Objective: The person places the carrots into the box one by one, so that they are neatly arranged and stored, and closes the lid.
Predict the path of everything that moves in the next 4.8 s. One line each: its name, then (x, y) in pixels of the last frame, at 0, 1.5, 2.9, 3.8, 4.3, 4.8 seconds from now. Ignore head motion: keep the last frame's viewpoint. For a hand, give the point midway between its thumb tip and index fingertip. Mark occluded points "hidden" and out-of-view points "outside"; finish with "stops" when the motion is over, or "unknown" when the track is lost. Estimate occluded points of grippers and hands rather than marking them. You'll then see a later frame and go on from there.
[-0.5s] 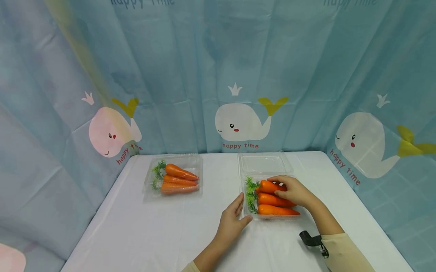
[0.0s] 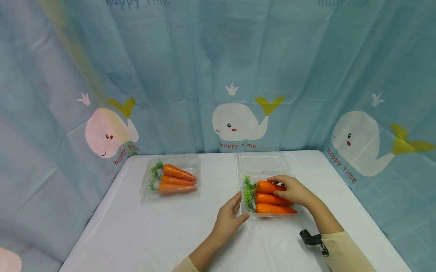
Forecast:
left hand: (241, 204) (234, 182) (235, 169) (235, 167) (235, 155) (235, 146)
right hand: (267, 188) (287, 170) (289, 171) (289, 168) (290, 159) (297, 153)

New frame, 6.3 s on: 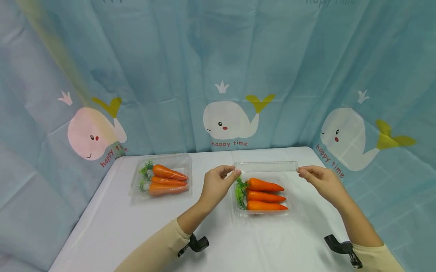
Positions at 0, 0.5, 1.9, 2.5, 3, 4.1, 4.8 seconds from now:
clear plastic clamshell box: (263, 187) (259, 180) (252, 169) stops
left hand: (235, 171) (231, 168) (226, 169) (225, 174) (225, 176) (221, 176) (224, 183)
right hand: (297, 173) (292, 170) (277, 169) (276, 172) unknown

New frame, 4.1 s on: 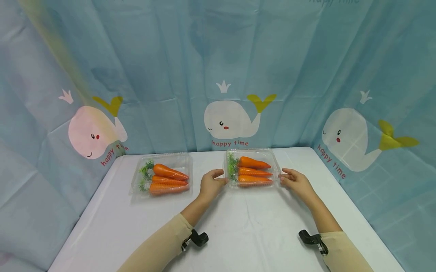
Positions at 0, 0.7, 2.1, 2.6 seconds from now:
left hand: (222, 176) (224, 182) stops

